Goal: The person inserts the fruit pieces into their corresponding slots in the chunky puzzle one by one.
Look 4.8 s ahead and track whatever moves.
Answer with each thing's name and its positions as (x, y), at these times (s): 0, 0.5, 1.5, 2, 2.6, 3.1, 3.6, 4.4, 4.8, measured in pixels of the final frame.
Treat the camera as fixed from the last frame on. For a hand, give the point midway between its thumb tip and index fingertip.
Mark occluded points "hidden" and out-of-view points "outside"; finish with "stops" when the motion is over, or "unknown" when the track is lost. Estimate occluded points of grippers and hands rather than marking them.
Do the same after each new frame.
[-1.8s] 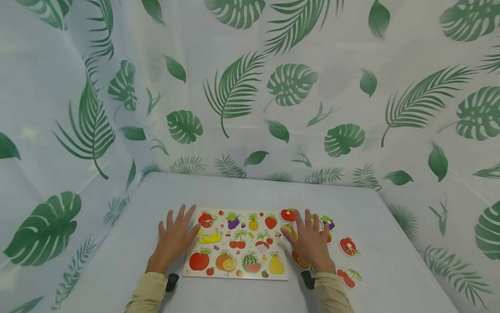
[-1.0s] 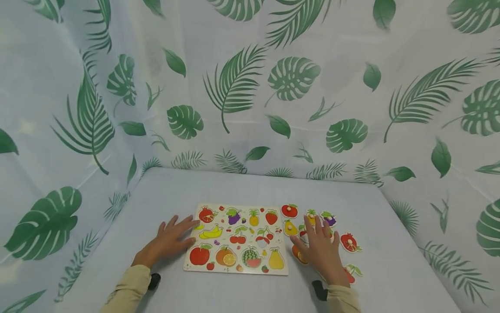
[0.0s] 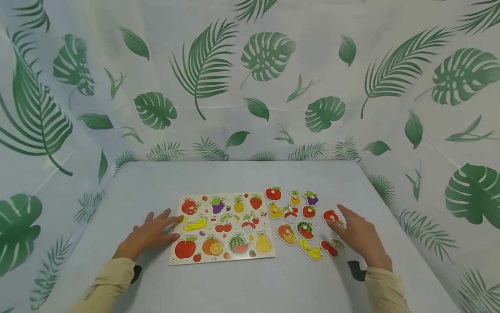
red pomegranate puzzle piece: (331, 217) (331, 217) (329, 211) (315, 191) (253, 180) (208, 189) (190, 202) stops
right hand: (341, 216) (343, 215) (335, 212) (319, 191) (259, 180) (216, 187) (196, 198) (194, 202) (195, 203)

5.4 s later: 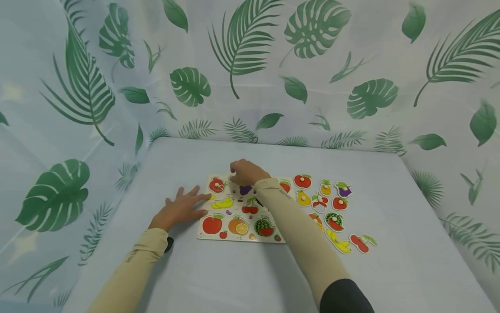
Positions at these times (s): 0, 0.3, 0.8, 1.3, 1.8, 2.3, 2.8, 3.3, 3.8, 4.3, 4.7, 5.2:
purple grape puzzle piece: (343, 190) (343, 190) (343, 190) (343, 190) (343, 190) (342, 189) (340, 184) (325, 174) (285, 170) (258, 180) (248, 181) (243, 186)
right hand: (239, 176) (257, 170) (297, 166) (334, 174) (349, 184) (350, 189) (350, 185) (332, 176) (293, 170) (266, 179) (256, 181) (251, 183)

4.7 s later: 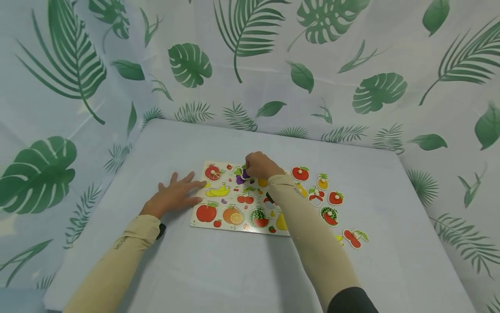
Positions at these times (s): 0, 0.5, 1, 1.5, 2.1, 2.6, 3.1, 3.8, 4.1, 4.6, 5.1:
right hand: (255, 172) (249, 174) (248, 176) (249, 175) (249, 175) (270, 168) (307, 166) (329, 173) (331, 178) (329, 180) (328, 175)

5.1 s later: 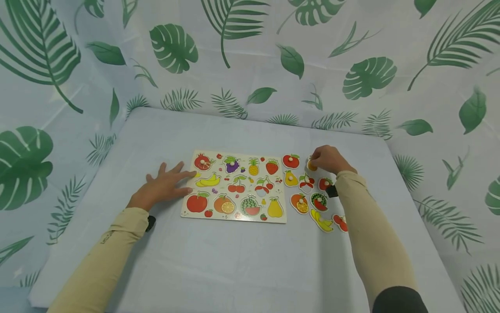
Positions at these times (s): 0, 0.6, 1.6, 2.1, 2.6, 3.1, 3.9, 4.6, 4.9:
yellow pineapple puzzle piece: (312, 163) (287, 158) (253, 163) stops
right hand: (319, 163) (294, 156) (261, 160) (259, 164) stops

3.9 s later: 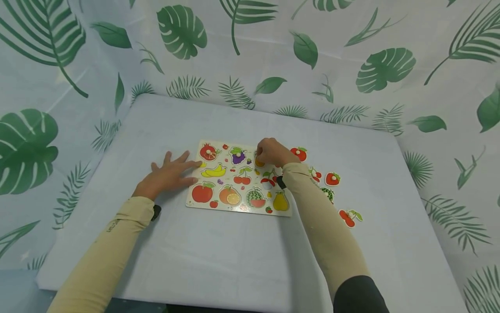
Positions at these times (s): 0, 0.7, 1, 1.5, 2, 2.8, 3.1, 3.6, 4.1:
right hand: (266, 159) (266, 159) (266, 159) (266, 158) (265, 158) (289, 148) (306, 149) (335, 161) (345, 173)

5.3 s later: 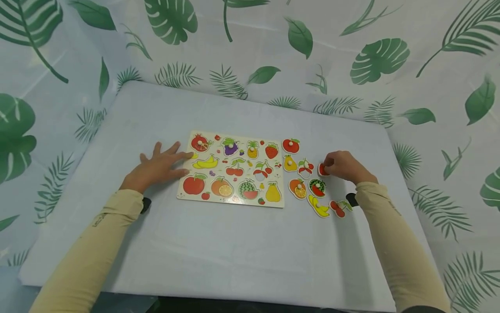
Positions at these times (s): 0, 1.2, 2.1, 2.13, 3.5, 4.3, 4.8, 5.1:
red strawberry puzzle piece: (324, 170) (299, 152) (271, 151) stops
right hand: (332, 169) (307, 151) (282, 148) (282, 148) (279, 151) (280, 149) (296, 155) (304, 162)

